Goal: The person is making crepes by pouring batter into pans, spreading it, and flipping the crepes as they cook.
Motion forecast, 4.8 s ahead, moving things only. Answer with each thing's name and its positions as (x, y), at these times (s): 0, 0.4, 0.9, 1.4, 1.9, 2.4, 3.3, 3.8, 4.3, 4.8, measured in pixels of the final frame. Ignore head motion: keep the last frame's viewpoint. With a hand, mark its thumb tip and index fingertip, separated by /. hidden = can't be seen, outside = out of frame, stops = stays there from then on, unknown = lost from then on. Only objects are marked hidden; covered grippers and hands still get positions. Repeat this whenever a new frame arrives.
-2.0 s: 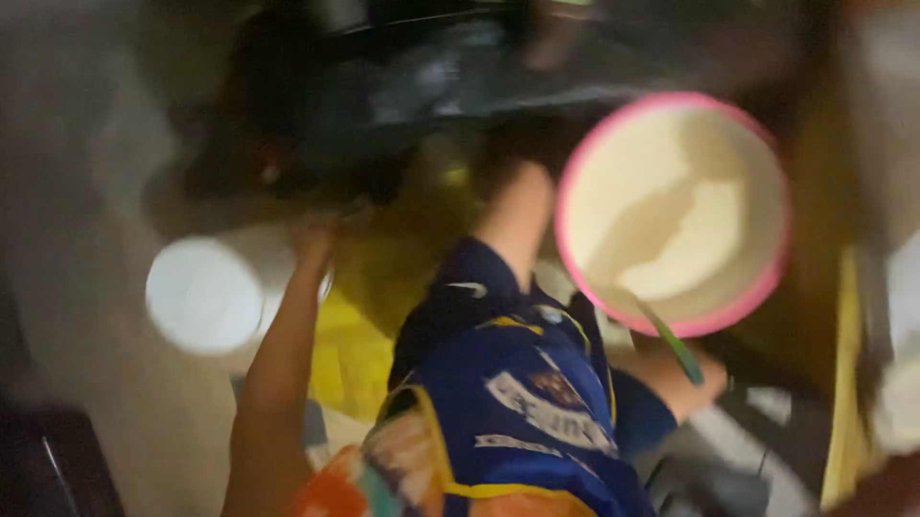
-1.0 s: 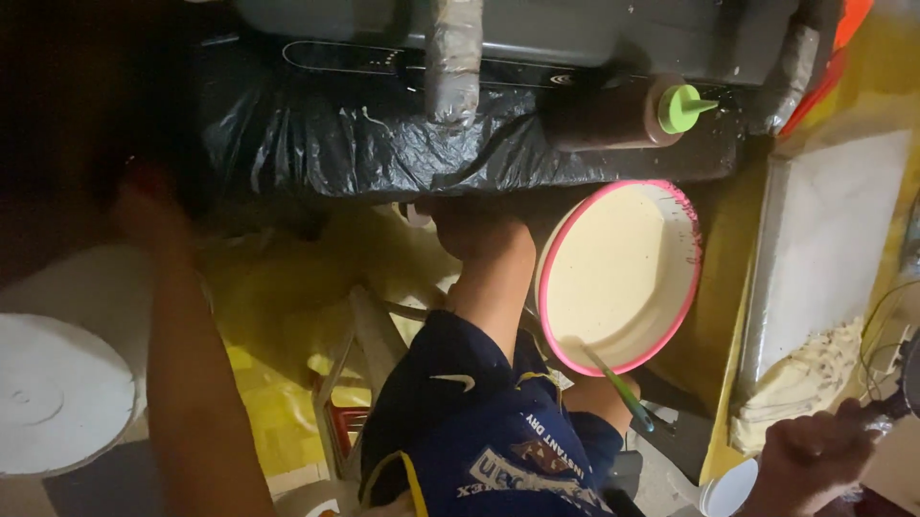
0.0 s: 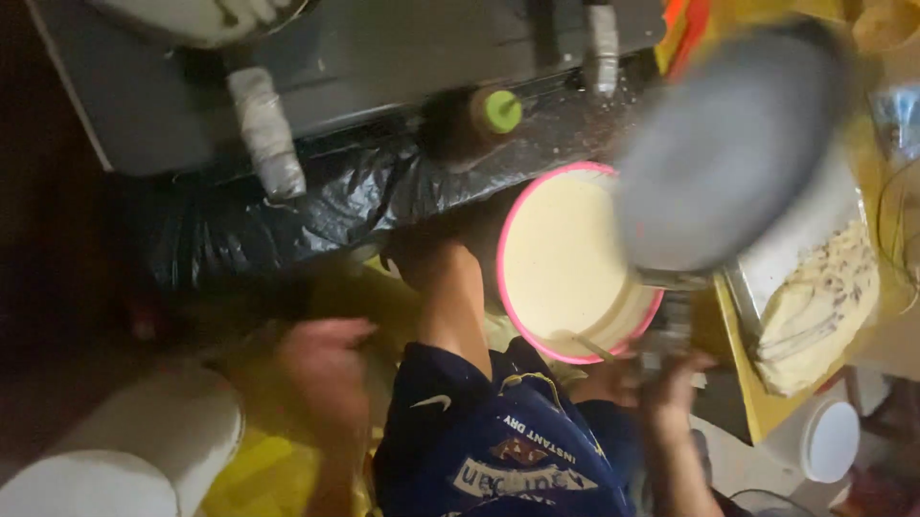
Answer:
black frying pan with taped handle: (730, 151) (221, 194) (415, 199) (612, 302) (563, 237) (249, 180) (590, 254) (607, 236) (594, 220) (661, 269)
chocolate squeeze bottle with green cap: (479, 126) (479, 126) (587, 206) (651, 368) (728, 297) (464, 125) stops
ladle with green handle: (592, 346) (592, 346) (592, 346) (592, 346) (592, 346) (592, 346) (673, 324) (659, 288) (707, 257) (682, 278)
left hand: (338, 343)/(364, 328) (389, 368)/(386, 356) (427, 350)/(403, 369) (557, 384)/(531, 393) (516, 354)/(502, 376) (374, 368)/(369, 369) (520, 310)/(485, 303) (564, 299)/(532, 314) (550, 308)/(533, 331) (615, 311)/(584, 331)
right hand: (710, 360)/(667, 355) (458, 266)/(452, 267) (551, 206)/(606, 157) (641, 395)/(651, 355) (694, 273)/(719, 253) (434, 174)/(500, 96) (717, 380)/(719, 377) (707, 378)/(712, 348) (747, 359)/(759, 332) (717, 380)/(730, 349)

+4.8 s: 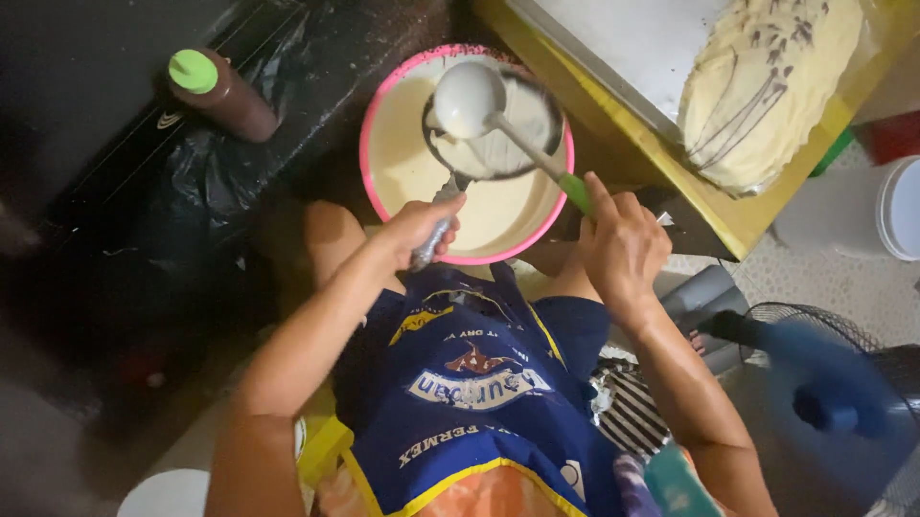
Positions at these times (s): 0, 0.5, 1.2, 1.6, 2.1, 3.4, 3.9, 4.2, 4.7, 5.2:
black frying pan with taped handle: (494, 129) (505, 142) (447, 128) (441, 126) (456, 147) outside outside outside outside outside
black frying pan with taped handle: hidden hidden hidden hidden hidden outside (812, 2) outside outside outside
ladle with green handle: (506, 129) (571, 114) (542, 192) (532, 224) (517, 239) (537, 243) stops
chocolate-striped crepe: hidden hidden hidden hidden hidden outside (809, 0) outside outside outside
left hand: (465, 194)/(455, 228) (462, 237)/(447, 255) (394, 225)/(359, 221) (392, 230)/(354, 228) (381, 230)/(373, 237) outside outside (359, 134)/(397, 175) (457, 194)/(461, 222) (541, 182)/(521, 154)
right hand: (596, 215)/(591, 178) (624, 214)/(634, 178) (592, 243)/(590, 226) (558, 261)/(546, 250) (533, 256)/(529, 253) outside (764, 145)/(757, 149) (807, 101)/(856, 57) (817, 99)/(857, 40) (740, 13)/(742, 16)

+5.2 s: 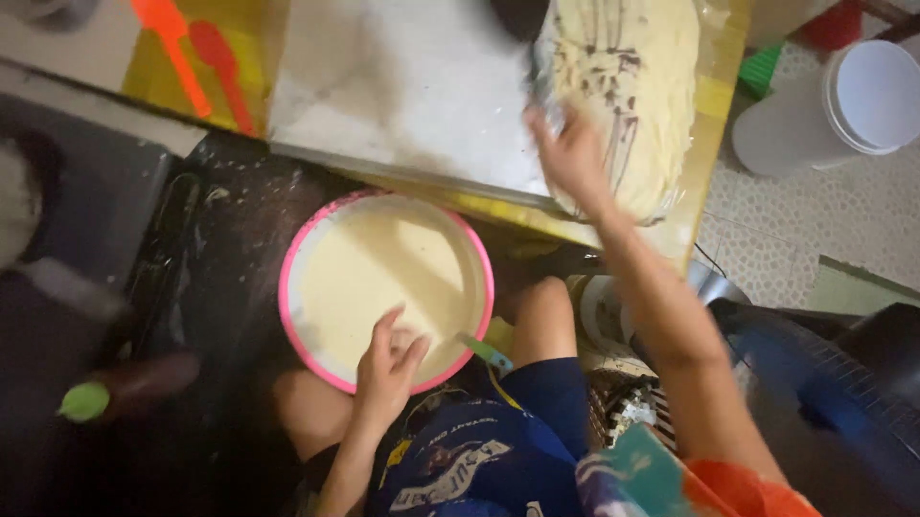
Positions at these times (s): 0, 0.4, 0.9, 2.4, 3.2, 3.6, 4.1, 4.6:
black frying pan with taped handle: (517, 17) (85, 402) (76, 491) (303, 337) (53, 405) (258, 235) (603, 371) (631, 398)
chocolate squeeze bottle with green cap: (132, 385) (148, 365) (168, 338) (310, 390) (187, 355) (139, 341) stops
red spatula: (223, 75) (223, 75) (223, 75) hidden (218, 75) (403, 118) (679, 417) (643, 471)
left hand: (424, 340)/(404, 309) (303, 452)/(290, 443) outside (356, 448)/(358, 468) (221, 489)/(242, 496) (303, 384)/(305, 406) (535, 451)/(516, 473) (581, 451)/(559, 476)
right hand: (531, 111)/(542, 100) (268, 408)/(308, 440) (154, 379)/(168, 317) (334, 418)/(326, 344) (263, 114)/(252, 80) (415, 117)/(401, 99) (667, 446)/(671, 430) (621, 473)/(628, 468)

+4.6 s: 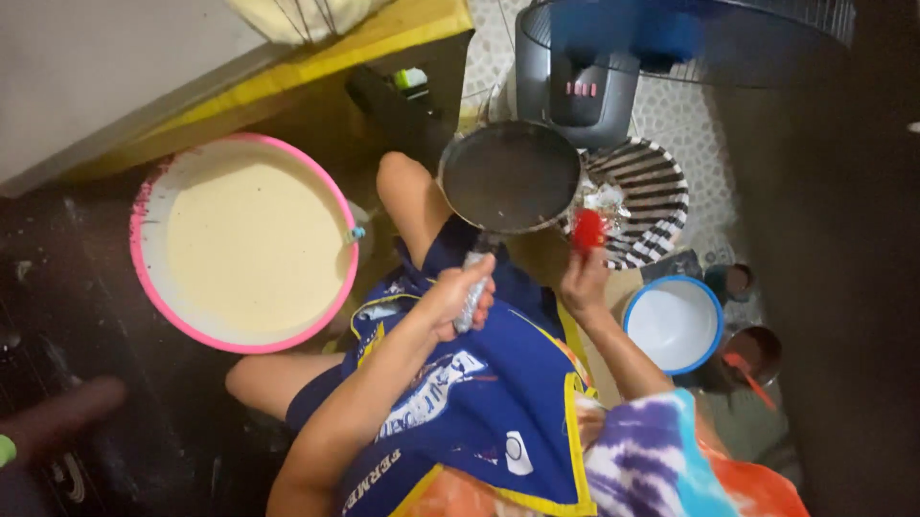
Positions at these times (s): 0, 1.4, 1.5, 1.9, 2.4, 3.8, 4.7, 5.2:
black frying pan with taped handle: (510, 177) (230, 329) (215, 330) (205, 335) (199, 319) (129, 268) (201, 255) (183, 314)
ladle with green handle: (354, 236) (354, 236) (354, 236) (342, 248) (277, 194) (128, 310) (161, 227) (239, 205)
red spatula: (586, 237) outside outside stops
left hand: (492, 256)/(492, 289) (312, 394)/(324, 389) (295, 395)/(313, 388) (299, 393)/(314, 406) (268, 396)/(270, 417) (268, 323)/(287, 329) (280, 342)/(300, 355) (250, 390)/(259, 406)
right hand: (576, 253)/(581, 244) outside outside (339, 232)/(365, 222) (332, 143)/(338, 144) (274, 248)/(223, 245) (304, 206)/(263, 179) (339, 188)/(321, 165)

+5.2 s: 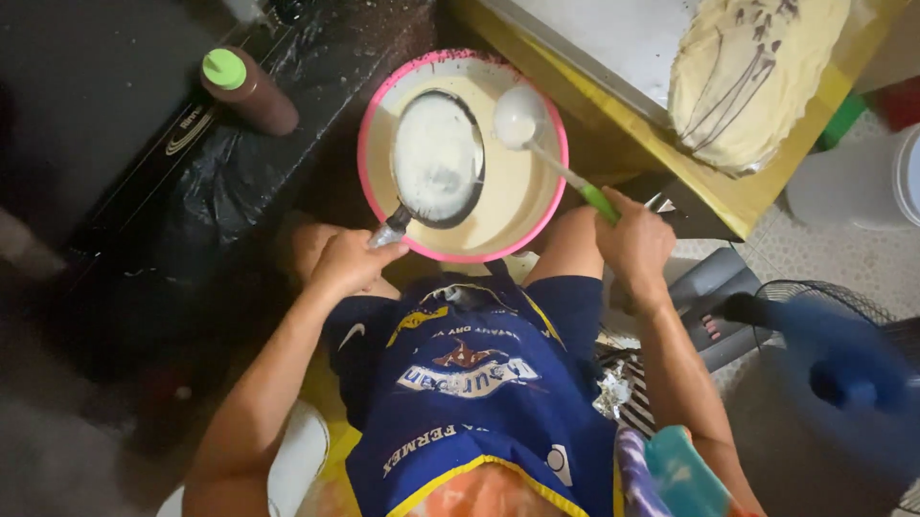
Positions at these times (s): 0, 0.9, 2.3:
black frying pan with taped handle: (437, 158) (445, 153) (450, 144)
ladle with green handle: (543, 151) (539, 169) hidden
left hand: (402, 249)/(382, 261) (403, 252)/(373, 256) (426, 261)/(428, 271)
right hand: (601, 218)/(604, 193) (580, 221)/(589, 201) outside/(17, 233)

